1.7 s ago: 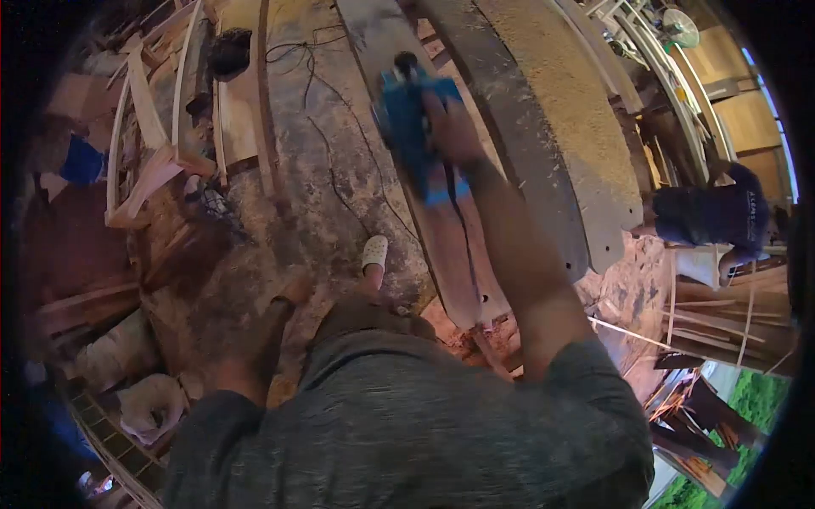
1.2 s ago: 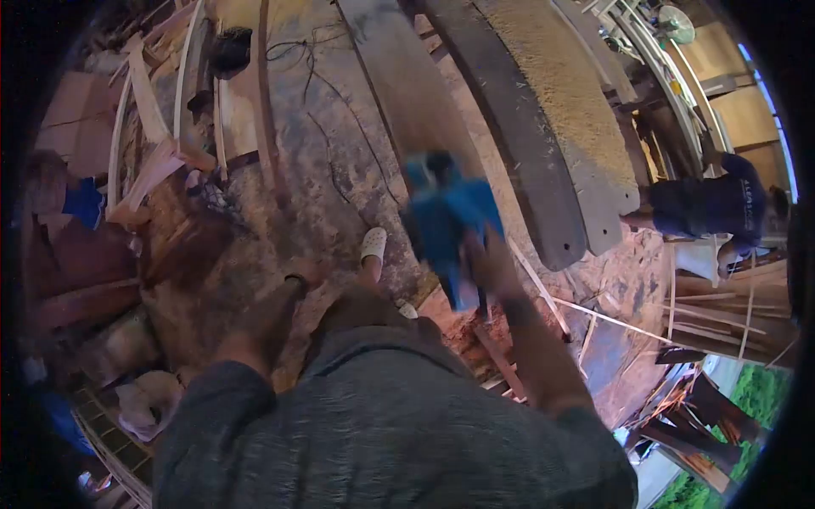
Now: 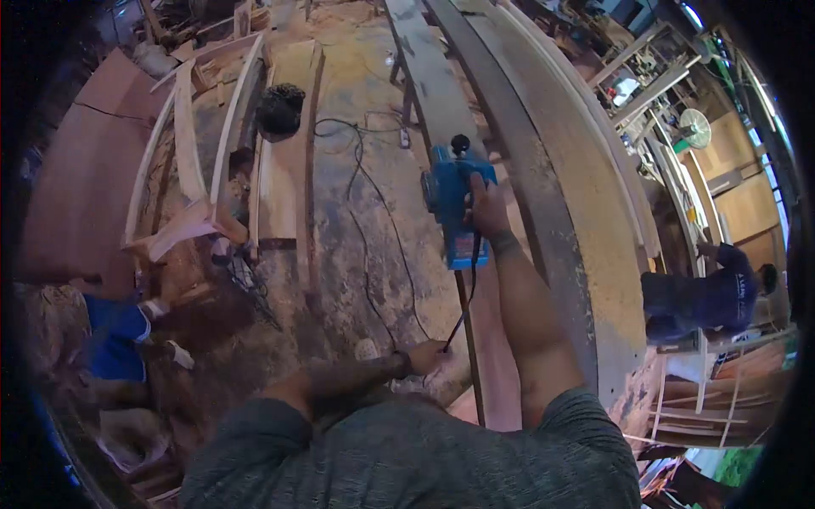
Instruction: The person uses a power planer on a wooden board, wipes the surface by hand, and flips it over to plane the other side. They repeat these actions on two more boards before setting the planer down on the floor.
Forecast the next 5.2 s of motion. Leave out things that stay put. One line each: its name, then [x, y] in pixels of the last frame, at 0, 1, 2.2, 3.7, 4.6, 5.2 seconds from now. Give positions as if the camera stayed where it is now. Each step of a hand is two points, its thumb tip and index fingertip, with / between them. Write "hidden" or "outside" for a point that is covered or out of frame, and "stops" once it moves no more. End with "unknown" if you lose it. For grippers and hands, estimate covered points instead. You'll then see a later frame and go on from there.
blue electric power planer: [458, 200] [423, 58] outside outside outside outside
black power cord: [458, 326] [393, 131] [368, 4] outside outside outside
left hand: [453, 361]/[447, 357] [367, 143]/[364, 146] [354, 1]/[352, 5] outside outside outside
right hand: [475, 174]/[471, 191] [429, 39]/[427, 51] outside outside outside outside

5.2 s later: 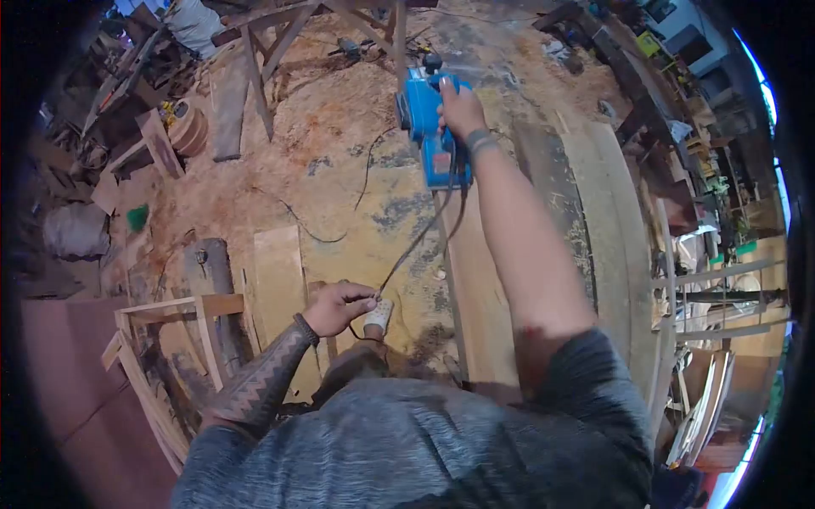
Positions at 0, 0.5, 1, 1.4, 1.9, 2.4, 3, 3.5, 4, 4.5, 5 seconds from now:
blue electric power planer: [434, 121] [508, 345] [495, 256] [455, 121] [515, 330] [490, 210] [476, 179] [513, 387] [469, 192] [458, 156] [501, 451]
black power cord: [407, 252] [433, 416] [440, 370] [428, 249] [461, 288] [490, 322] [455, 300] [424, 402] [419, 304] [400, 265] [415, 420]
left hand: [373, 306]/[374, 299] [395, 410]/[402, 405] [399, 378]/[401, 374] [406, 314]/[411, 289] [399, 373]/[403, 364] [463, 307]/[437, 271] [430, 330]/[423, 310] [411, 393]/[406, 386] [369, 330]/[363, 332] [352, 303]/[347, 303] [391, 419]/[396, 410]
right hand: [442, 79]/[442, 103] [528, 363]/[521, 361] [514, 238]/[507, 245] [468, 79]/[463, 104] [542, 347]/[531, 350] [517, 184]/[509, 196] [496, 149]/[489, 164] [528, 411]/[521, 403] [488, 159]/[484, 177] [471, 115]/[467, 135] [506, 483]/[512, 473]

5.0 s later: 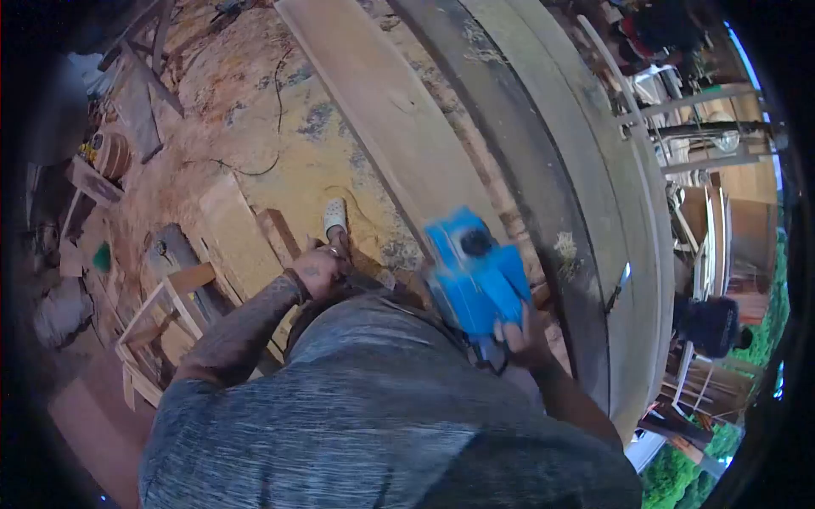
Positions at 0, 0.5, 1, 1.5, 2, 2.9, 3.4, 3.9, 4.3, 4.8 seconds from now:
blue electric power planer: [478, 282] [477, 285] [379, 159] [287, 33] outside [514, 331] [433, 171] [315, 12] outside [552, 287]
black power cord: [369, 280] [337, 260] [313, 246] [325, 209] [276, 143] [378, 310] [330, 253] [328, 206] [307, 152] [407, 229]
left hand: [341, 287]/[344, 275] [324, 284]/[314, 277] [285, 282]/[279, 281] [268, 260]/[268, 263] [253, 224]/[255, 233] [350, 307]/[347, 297] [311, 276]/[303, 275] [276, 240]/[272, 241] [271, 226]/[268, 231] [325, 186]/[332, 191]
right hand: [502, 325]/[505, 309] [498, 326]/[496, 302] [401, 156]/[400, 161] [296, 10]/[312, 32] outside [537, 355]/[531, 340] [451, 151]/[443, 163] outside/[336, 13] outside [551, 295]/[571, 290]

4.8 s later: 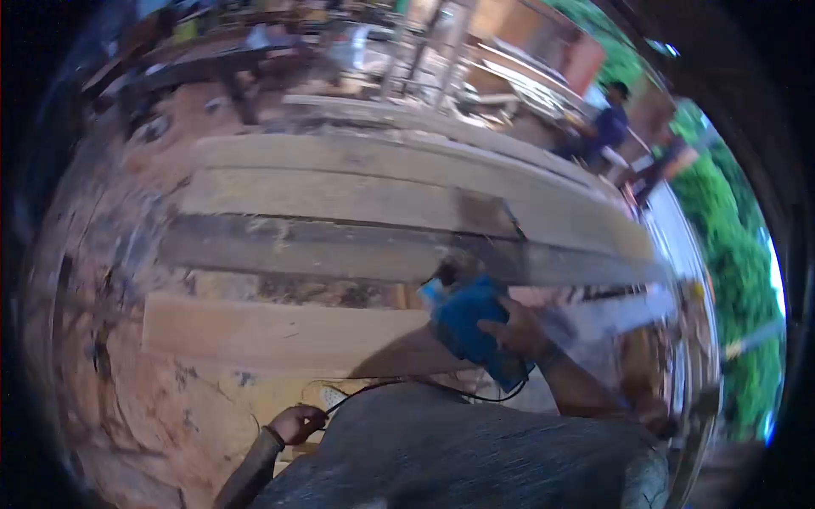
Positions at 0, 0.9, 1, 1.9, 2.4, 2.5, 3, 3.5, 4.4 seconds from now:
blue electric power planer: [476, 324] [541, 299] [537, 296] [531, 291] stops
black power cord: [382, 384] [454, 389] [456, 387] hidden hidden hidden hidden hidden hidden
left hand: [322, 423]/[327, 419] [393, 415]/[392, 408] [404, 424]/[403, 417] [385, 457]/[374, 452] [288, 494]/[291, 492] [282, 508]/outside [262, 501]/[267, 500] [156, 463]/[164, 469] [95, 277]/[98, 282]
right hand: [482, 325]/[488, 301] [553, 293]/[552, 285] [550, 291]/[550, 280] [472, 357]/[462, 342] [249, 462]/[228, 450] [231, 470]/[213, 457] [160, 454]/[163, 448] [117, 390]/[126, 394] [189, 283]/[196, 284]

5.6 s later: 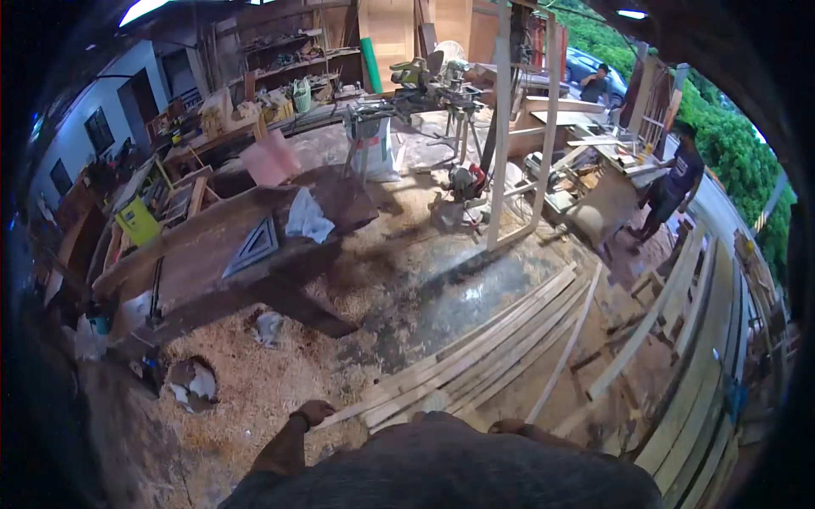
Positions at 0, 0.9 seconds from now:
left hand: [333, 413]/[332, 412] [401, 224]/[400, 225]
right hand: [489, 435]/[489, 435] [498, 273]/[509, 282]

